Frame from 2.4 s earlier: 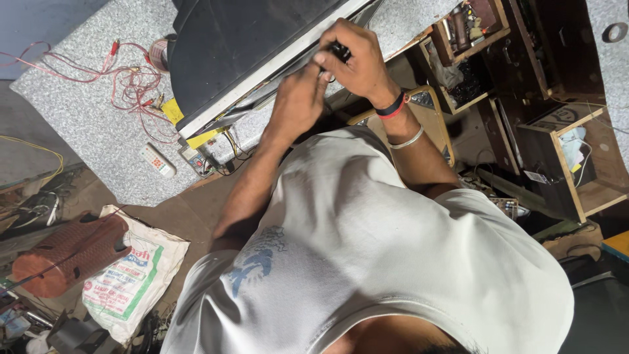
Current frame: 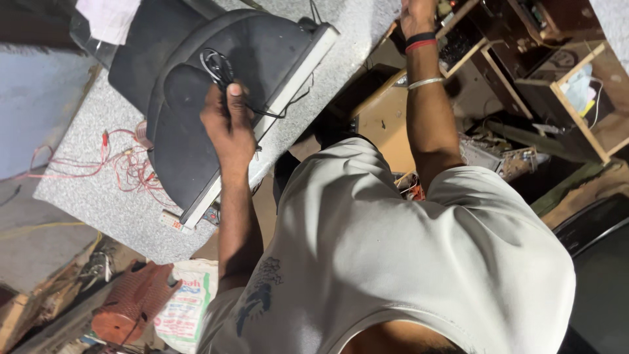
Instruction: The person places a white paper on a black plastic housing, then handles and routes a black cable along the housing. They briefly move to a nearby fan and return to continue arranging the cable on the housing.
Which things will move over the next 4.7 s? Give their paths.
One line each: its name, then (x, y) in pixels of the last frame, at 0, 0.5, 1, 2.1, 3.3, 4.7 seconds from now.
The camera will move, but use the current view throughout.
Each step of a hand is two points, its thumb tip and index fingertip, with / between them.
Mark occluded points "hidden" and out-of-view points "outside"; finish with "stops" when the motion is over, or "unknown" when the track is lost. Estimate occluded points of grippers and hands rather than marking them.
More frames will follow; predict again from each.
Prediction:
black power cable: (220, 73) (209, 68) (219, 64) (323, 85) (321, 80) (324, 52)
black CRT television with silver front: (221, 98) (221, 98) (221, 98) (221, 98) (221, 98) (226, 79)
left hand: (234, 84)/(245, 95) (226, 82)/(237, 88) (234, 79)/(244, 84) (321, 111)/(310, 100) (328, 92)/(316, 90) (176, 167)/(169, 168)

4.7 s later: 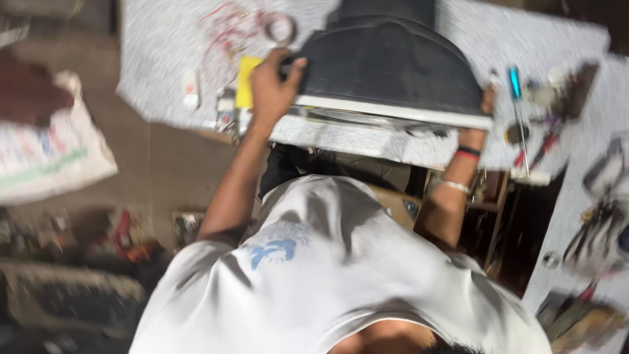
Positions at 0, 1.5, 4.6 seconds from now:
black CRT television with silver front: (388, 69) (56, 50) hidden
left hand: (304, 60)/(293, 55) (54, 208)/(62, 201) outside
right hand: (496, 83)/(483, 74) (45, 207)/(53, 206) outside

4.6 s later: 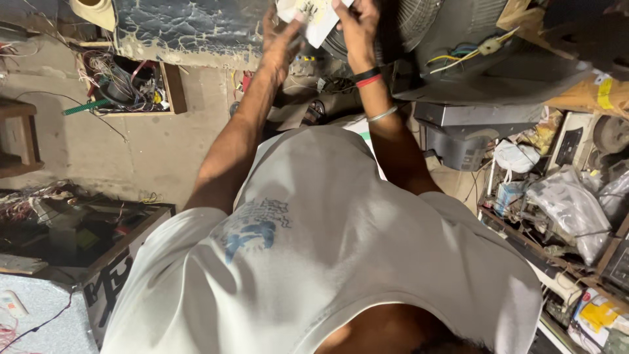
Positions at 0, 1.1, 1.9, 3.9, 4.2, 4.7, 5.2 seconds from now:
white switchboard with cream socket plate: (313, 13) (301, 23) (399, 175) hidden hidden hidden hidden
thin piece of tie wire: hidden hidden hidden hidden hidden (338, 112) (203, 151)
left hand: (305, 9)/outside (278, 13)/(284, 10) (383, 146)/(390, 130) (448, 89)/(450, 83) (415, 81)/(420, 78) (304, 112)/(309, 111) (168, 157)/(171, 151)
right hand: outside (388, 55)/(381, 54) (389, 210)/(399, 194) unknown

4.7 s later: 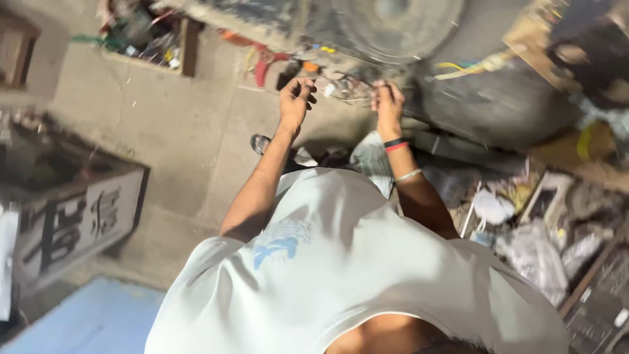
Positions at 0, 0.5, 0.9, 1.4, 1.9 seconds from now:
thin piece of tie wire: (344, 88) (201, 90) (94, 80) outside outside
left hand: (312, 77)/(317, 78) (165, 82)/(170, 79) (68, 116)/(71, 112) outside outside
right hand: (380, 76)/(372, 81) (221, 53)/(219, 60) (96, 64)/(99, 71) outside outside

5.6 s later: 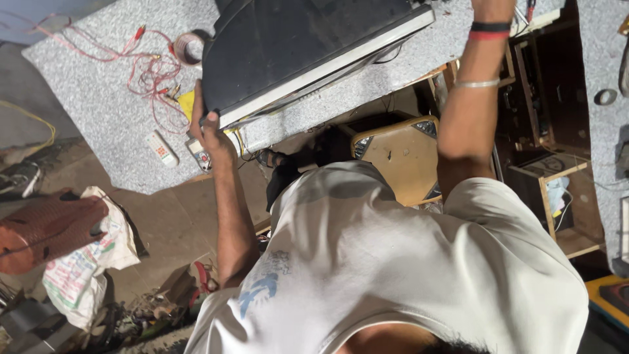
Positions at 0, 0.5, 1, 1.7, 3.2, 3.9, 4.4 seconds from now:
black power cable: (387, 54) (392, 59) (388, 12) (290, 10) (317, 19) (319, 16) (309, 4)
black CRT television with silver front: (305, 49) (256, 94) stops
left hand: (214, 114)/(201, 83) (285, 91)/(259, 44) (343, 90)/(336, 36) (138, 57)/(170, 87) (268, 26)/outside (351, 63)/outside (244, 23)/outside

